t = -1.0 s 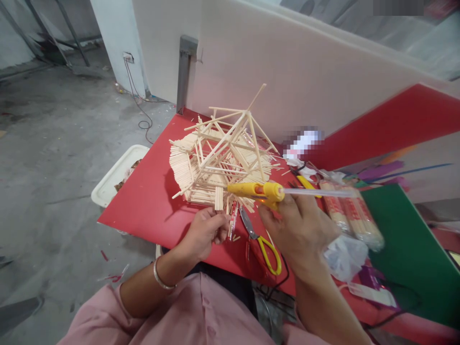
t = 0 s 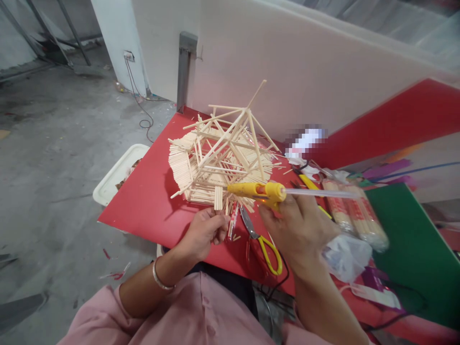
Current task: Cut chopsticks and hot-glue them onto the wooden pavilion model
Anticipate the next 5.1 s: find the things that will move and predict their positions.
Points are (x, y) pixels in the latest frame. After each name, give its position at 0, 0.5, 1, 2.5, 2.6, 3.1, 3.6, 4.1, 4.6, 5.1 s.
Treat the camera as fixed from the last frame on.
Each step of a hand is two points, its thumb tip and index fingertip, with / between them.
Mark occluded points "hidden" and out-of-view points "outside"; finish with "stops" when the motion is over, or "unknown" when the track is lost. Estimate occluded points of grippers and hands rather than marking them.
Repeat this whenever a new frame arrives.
yellow hot glue gun: (262, 193) (263, 192) (264, 191) (261, 202) (260, 202) (275, 207) (292, 231) (306, 253) stops
short chopstick piece: hidden hidden hidden (225, 216) (225, 216) (225, 216) (228, 219) (228, 218) (227, 200) (223, 198)
left hand: (231, 216)/(222, 226) (231, 217)/(222, 226) (229, 217)/(222, 225) (231, 223)/(221, 231) (230, 223)/(221, 231) (231, 223)/(222, 230) (235, 227)/(223, 234) (233, 228)/(223, 239) (213, 207)/(215, 211) (215, 202)/(214, 210)
right hand: (269, 199)/(275, 191) (270, 199)/(276, 192) (270, 197)/(278, 194) (270, 207)/(277, 206) (268, 207)/(277, 206) (274, 218)/(288, 218) unknown

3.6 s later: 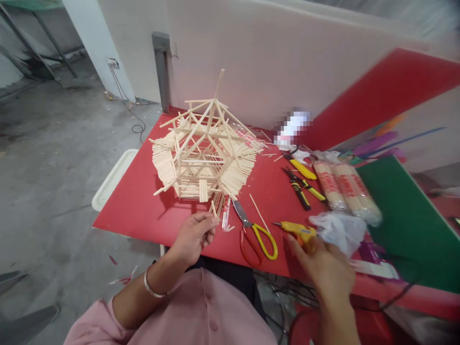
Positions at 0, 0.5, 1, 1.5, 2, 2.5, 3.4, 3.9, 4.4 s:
yellow hot glue gun: (283, 216) (301, 236) stops
short chopstick piece: (214, 210) (214, 209) (212, 192) (209, 190) stops
left hand: (220, 216)/(211, 225) (218, 217)/(210, 229) (198, 200)/(202, 204) (200, 195)/(201, 203) (203, 195)/(202, 201) (203, 194)/(204, 201) (202, 196)/(203, 202) (192, 214)/(192, 215) (191, 225)/(193, 222)

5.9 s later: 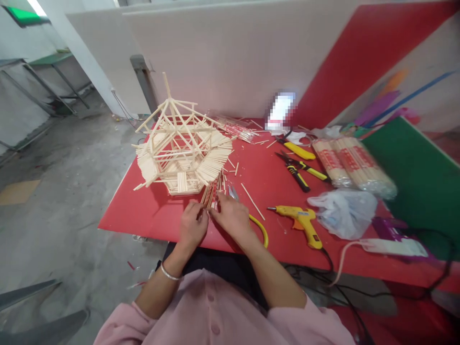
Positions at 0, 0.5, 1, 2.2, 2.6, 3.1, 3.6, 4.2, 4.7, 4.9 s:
long wooden chopstick: hidden hidden hidden (204, 231) (199, 222) (197, 219) (196, 218) (196, 217) (192, 219) (201, 228)
left hand: (205, 209)/(207, 209) (197, 209)/(201, 206) (203, 212)/(207, 212) (203, 211)/(211, 220) (196, 200)/(205, 209) (193, 198)/(201, 207) (190, 194)/(197, 197) (190, 193)/(196, 197) (193, 199)/(195, 202) (204, 213)/(205, 217)
right hand: (213, 205)/(217, 197) (215, 203)/(217, 198) (211, 212)/(215, 209) (202, 234)/(202, 240) (195, 220)/(194, 228) (193, 217)/(192, 225) (192, 216)/(190, 223) (192, 217)/(189, 222) (213, 225)/(211, 226) (244, 230)/(244, 226)

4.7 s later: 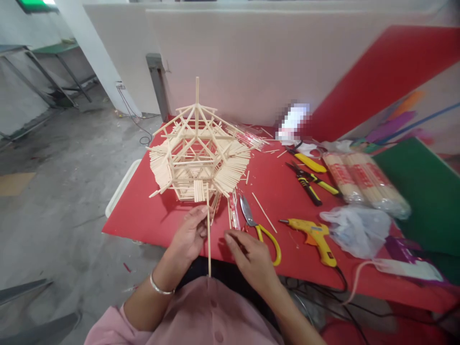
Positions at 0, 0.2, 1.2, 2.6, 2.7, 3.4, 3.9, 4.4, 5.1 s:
long wooden chopstick: (208, 231) (216, 240) (234, 236) (233, 230) (233, 230) (233, 234) (231, 227) (214, 207) (210, 206)
black and yellow pliers: (308, 182) (308, 182) hidden (251, 253) (250, 252) (250, 256) (252, 259) (262, 261) (287, 243)
left hand: (212, 209)/(210, 212) (221, 225)/(220, 229) (253, 226)/(243, 229) (235, 238)/(242, 242) (233, 236)/(240, 243) (237, 241)/(232, 249) (235, 236)/(231, 240) (226, 220)/(228, 223) (224, 216)/(221, 212)
right hand: (229, 238)/(225, 237) (258, 243)/(256, 238) unknown

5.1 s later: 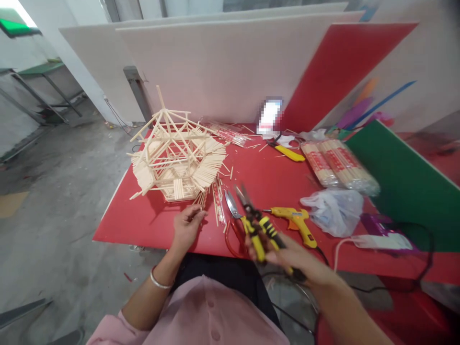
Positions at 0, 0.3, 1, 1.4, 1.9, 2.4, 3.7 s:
long wooden chopstick: (195, 204) (187, 209) stops
short chopstick piece: (201, 214) (205, 222) (202, 222) (204, 228) (196, 226) stops
black and yellow pliers: (259, 228) (255, 174) (253, 180) stops
red and yellow handled scissors: (239, 221) (239, 221) (245, 224) (229, 259) (223, 256) (223, 252) (220, 248)
left hand: (207, 211)/(205, 208) (210, 221)/(208, 221) (205, 223)/(208, 225) (205, 228)/(208, 231) (198, 228)/(203, 235) stops
right hand: (266, 251)/(247, 234) (254, 183)/(265, 169) (250, 239)/(251, 218) (224, 263)/(229, 244) (215, 259)/(220, 239) (216, 258)/(222, 237) (212, 256)/(218, 236)

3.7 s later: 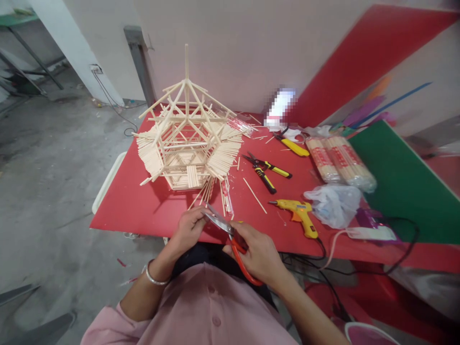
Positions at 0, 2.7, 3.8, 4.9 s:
yellow hot glue gun: (298, 212) (322, 214) (255, 174) (231, 161)
short chopstick piece: (204, 214) (208, 213) (203, 218) (202, 204)
red and yellow handled scissors: (234, 239) (246, 211) stops
left hand: (209, 215)/(213, 222) (210, 214)/(206, 212) (205, 215)/(200, 204) (201, 209)/(203, 210)
right hand: (223, 245)/(227, 226) (314, 226)/(324, 228) (245, 185)/(261, 181) (231, 169)/(241, 160)

